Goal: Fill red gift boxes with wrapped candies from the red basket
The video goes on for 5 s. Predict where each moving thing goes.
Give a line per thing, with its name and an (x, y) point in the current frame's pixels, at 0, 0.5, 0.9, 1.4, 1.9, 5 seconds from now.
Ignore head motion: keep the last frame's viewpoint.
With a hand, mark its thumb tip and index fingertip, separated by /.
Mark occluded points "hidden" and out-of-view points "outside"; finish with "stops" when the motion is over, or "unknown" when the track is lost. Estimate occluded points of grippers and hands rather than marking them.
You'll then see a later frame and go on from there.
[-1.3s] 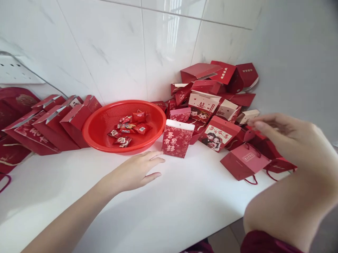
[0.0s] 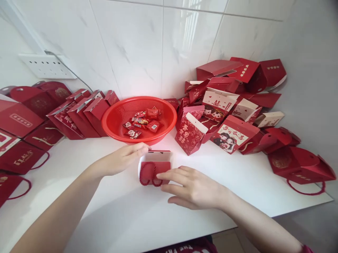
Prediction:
small red gift box with cord handles: (155, 167) (151, 168) (150, 175) (152, 173) (162, 181) (154, 165)
left hand: (146, 150)/(153, 154) (136, 161)/(138, 165) (133, 170)/(143, 175) (141, 178)/(147, 187) (151, 188)/(148, 195) (151, 185)/(149, 154)
right hand: (171, 202)/(163, 189) (160, 171)/(160, 174) (161, 183)/(165, 185) (165, 176)/(161, 183) (165, 171)/(158, 172) unknown

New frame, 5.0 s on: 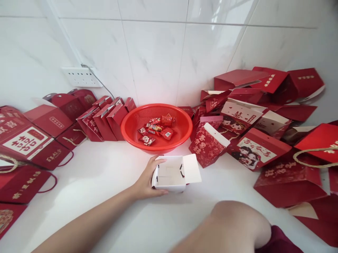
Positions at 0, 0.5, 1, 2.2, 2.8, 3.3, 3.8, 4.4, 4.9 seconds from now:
small red gift box with cord handles: (171, 174) (170, 173) (164, 170) (166, 170) (166, 173) stops
red snack packet with yellow characters: hidden hidden hidden (162, 127) (167, 159) (165, 171) (163, 173) (166, 177) (166, 177)
left hand: (167, 195)/(165, 161) (167, 196)/(166, 161) (162, 184)/(160, 155) (163, 189)/(162, 157) (164, 187)/(163, 155) (164, 188)/(162, 154) (161, 195)/(162, 156) (163, 191)/(162, 155) (162, 192)/(162, 155)

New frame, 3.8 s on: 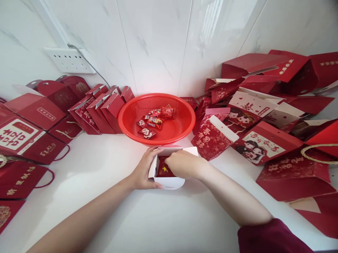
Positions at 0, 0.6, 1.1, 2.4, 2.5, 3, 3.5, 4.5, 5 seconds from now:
red snack packet with yellow characters: (165, 168) (169, 174) stops
small red and white wrapped candy: hidden hidden (147, 133) (173, 164) (173, 167) (177, 171) (180, 175) stops
right hand: (174, 168)/(174, 172) (150, 130)/(149, 133) (142, 136)/(144, 131) (177, 157)/(169, 165) (177, 161)/(172, 169) (178, 165)/(177, 172) (178, 160)/(171, 166) (147, 117)/(149, 115) (152, 114)/(153, 110)

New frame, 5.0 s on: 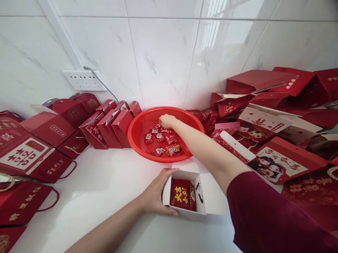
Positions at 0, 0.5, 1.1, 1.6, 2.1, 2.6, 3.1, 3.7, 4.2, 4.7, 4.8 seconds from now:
small red gift box with cord handles: (185, 195) (185, 194) (184, 194) (185, 195) (188, 194) (190, 200) (188, 197) (189, 198) (196, 202) (192, 199) (192, 200)
red packet with white pattern: hidden hidden hidden (161, 133) (163, 129) (210, 172) (187, 188) (181, 189) (189, 190) stops
left hand: (178, 221)/(178, 169) (179, 221)/(178, 169) (179, 219)/(179, 170) (179, 222)/(179, 170) (179, 217)/(178, 168) (182, 229)/(180, 178) (183, 223)/(177, 171) (183, 222)/(178, 172) (166, 209)/(171, 169) (162, 198)/(166, 181) (167, 205)/(172, 183)
right hand: (160, 126)/(161, 123) (164, 124)/(164, 122) (165, 132)/(163, 127) (164, 139)/(158, 130) (165, 133)/(165, 129) (206, 177)/(201, 170) (195, 181)/(187, 183) (193, 194)/(195, 201) (211, 174)/(199, 175) (218, 207)/(210, 178) (217, 220)/(207, 180)

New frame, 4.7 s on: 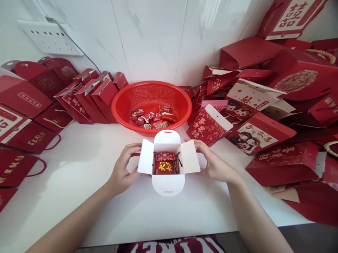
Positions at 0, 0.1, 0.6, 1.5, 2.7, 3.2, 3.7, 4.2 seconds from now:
small red gift box with cord handles: (168, 164) (167, 164) (166, 161) (99, 166) (57, 175) stops
left hand: (142, 164)/(144, 150) (145, 170)/(150, 150) (156, 168)/(157, 158) (118, 172)/(108, 155) outside unknown
right hand: (191, 170)/(187, 147) (188, 179)/(183, 148) (176, 176)/(173, 163) (174, 164)/(171, 153) (172, 163)/(172, 153) stops

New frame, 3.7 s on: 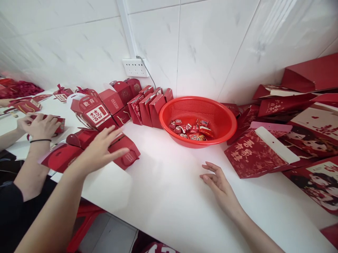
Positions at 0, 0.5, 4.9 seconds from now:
left hand: (124, 147)/(121, 128) (120, 143)/(124, 138) (207, 192)/(219, 176)

